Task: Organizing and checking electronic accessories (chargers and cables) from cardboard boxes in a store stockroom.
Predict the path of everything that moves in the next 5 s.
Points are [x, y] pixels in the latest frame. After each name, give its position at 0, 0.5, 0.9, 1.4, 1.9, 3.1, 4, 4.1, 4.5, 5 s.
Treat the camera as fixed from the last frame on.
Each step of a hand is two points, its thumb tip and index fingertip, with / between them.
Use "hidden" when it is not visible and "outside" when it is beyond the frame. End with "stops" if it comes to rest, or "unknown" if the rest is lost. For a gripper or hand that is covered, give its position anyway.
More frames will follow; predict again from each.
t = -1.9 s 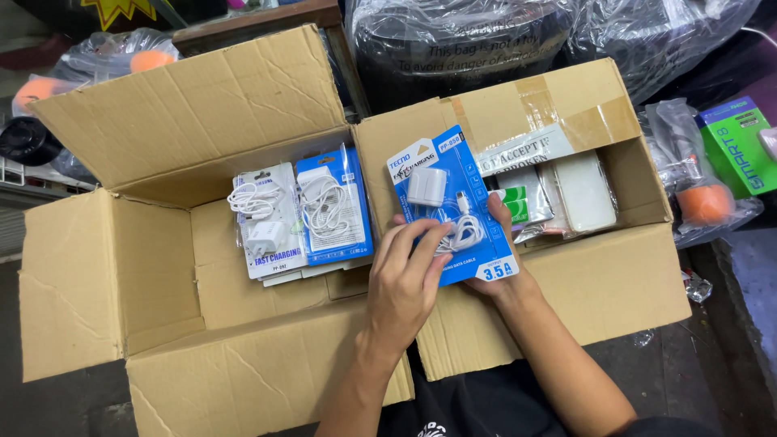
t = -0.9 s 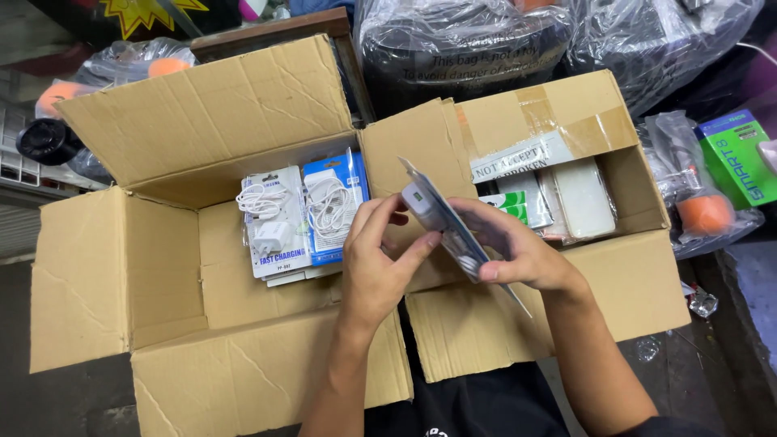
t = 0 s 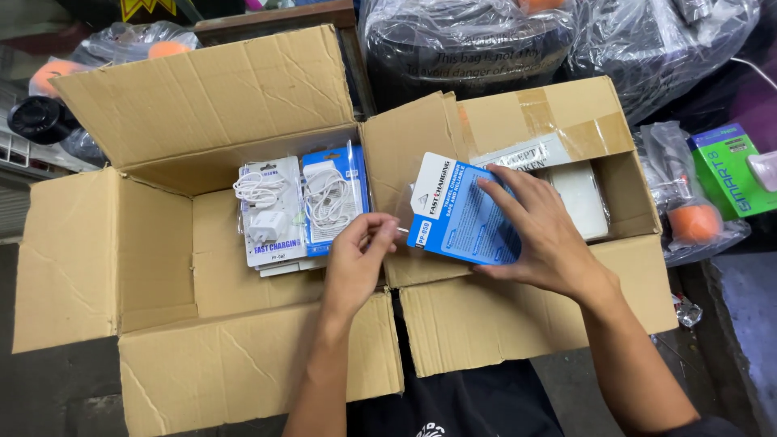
blue Tecno backing card: [467, 214] [473, 219] [476, 227] [548, 207] [498, 179] [383, 174] [277, 203] [288, 203] [307, 203] [277, 202]
clear plastic blister tray: [407, 216] [398, 212] [400, 219] [424, 212] [424, 191] [439, 198] stops
white charger adapter: [395, 197] [397, 193] [399, 201] [404, 188] [435, 176] [429, 180] stops
coiled white USB cable: [425, 235] [413, 228] [414, 234] [443, 217] [441, 219] [459, 221] stops
left hand: [388, 223]/[397, 221] [365, 220]/[368, 224] [387, 224]/[383, 221] [388, 206]/[383, 200] [421, 189]/[408, 168] [377, 245]/[360, 229] [253, 254]/[233, 235] [261, 253]/[242, 236] [272, 248]/[246, 217] [236, 231]/[227, 210]
right hand: [479, 272]/[481, 177] [489, 277]/[485, 187] [488, 287]/[484, 198] [549, 265]/[541, 182] [574, 173]/[478, 151] [404, 254]/[389, 214] [326, 248]/[329, 217] [311, 253]/[310, 224] [327, 246]/[326, 214] [284, 243]/[285, 206]

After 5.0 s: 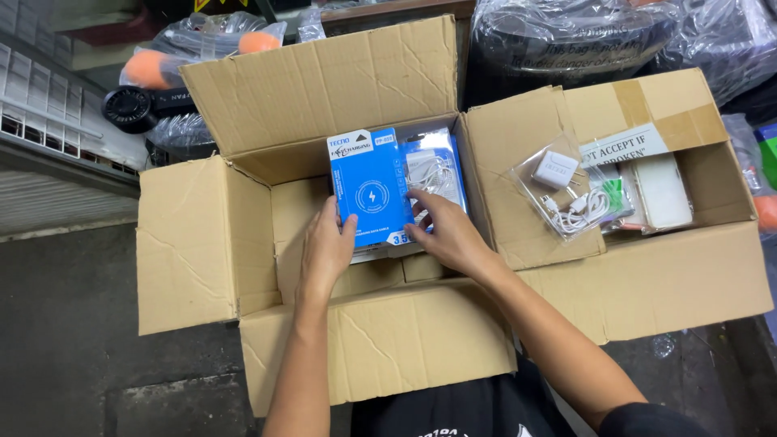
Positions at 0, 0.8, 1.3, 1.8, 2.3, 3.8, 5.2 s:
white charger adapter: [555, 170] [555, 170] [555, 170] [555, 170] [555, 170] [563, 175] [578, 181]
left hand: [353, 216]/[341, 194] [358, 211]/[335, 180] [374, 213]/[368, 189] [383, 206]/[379, 181] [482, 214]/[482, 190] [567, 191]/[553, 178] [527, 197]/[528, 186]
right hand: [408, 228]/[408, 192] [403, 227]/[409, 196] [383, 236]/[390, 198] [404, 217]/[407, 188] [541, 232]/[605, 157] [539, 239]/[597, 183] [561, 229]/[622, 161]

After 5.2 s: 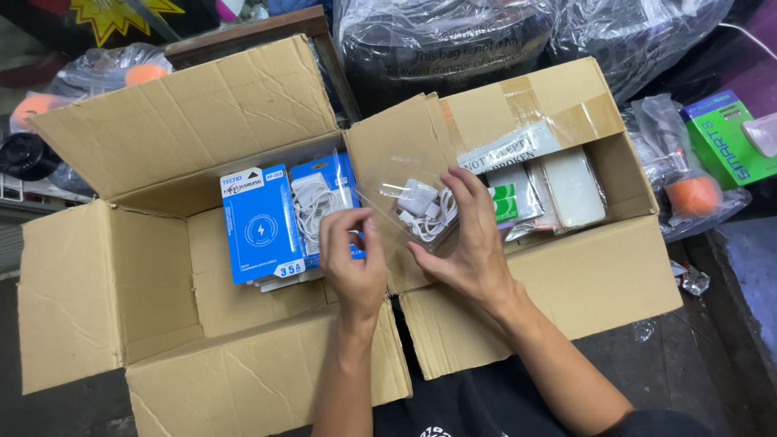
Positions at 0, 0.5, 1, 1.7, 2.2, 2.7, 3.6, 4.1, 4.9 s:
clear plastic blister tray: [410, 200] [404, 201] [418, 204] [418, 201] [420, 205] [444, 179] [376, 197] [274, 237] [243, 234]
coiled white USB cable: [431, 218] [432, 215] [440, 210] [419, 219] [363, 221] [410, 236] [441, 229] stops
left hand: [371, 219]/[368, 208] [441, 244]/[435, 220] [441, 230]/[435, 218] [417, 226]/[421, 221] [348, 219]/[358, 223] [399, 244]/[398, 237] [357, 235]/[361, 226] [266, 256]/[270, 256] [234, 252]/[230, 241]
right hand: [414, 246]/[448, 173] [428, 235]/[437, 175] [445, 242]/[452, 183] [459, 222]/[458, 192] [459, 216]/[453, 193] [492, 203]/[483, 178] [410, 241]/[370, 241] [293, 296]/[296, 231] [269, 246]/[275, 233]

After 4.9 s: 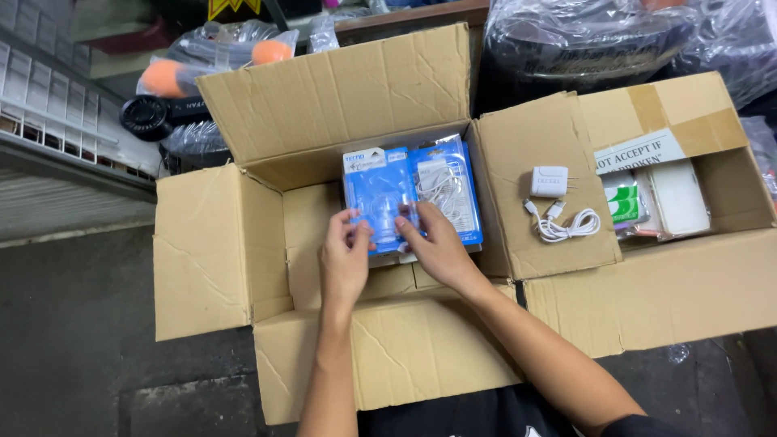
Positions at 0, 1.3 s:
clear plastic blister tray: [381, 204] [381, 186]
left hand: [364, 221]/[356, 211] [389, 218]/[365, 176]
right hand: [402, 218]/[400, 208] [403, 244]/[408, 183]

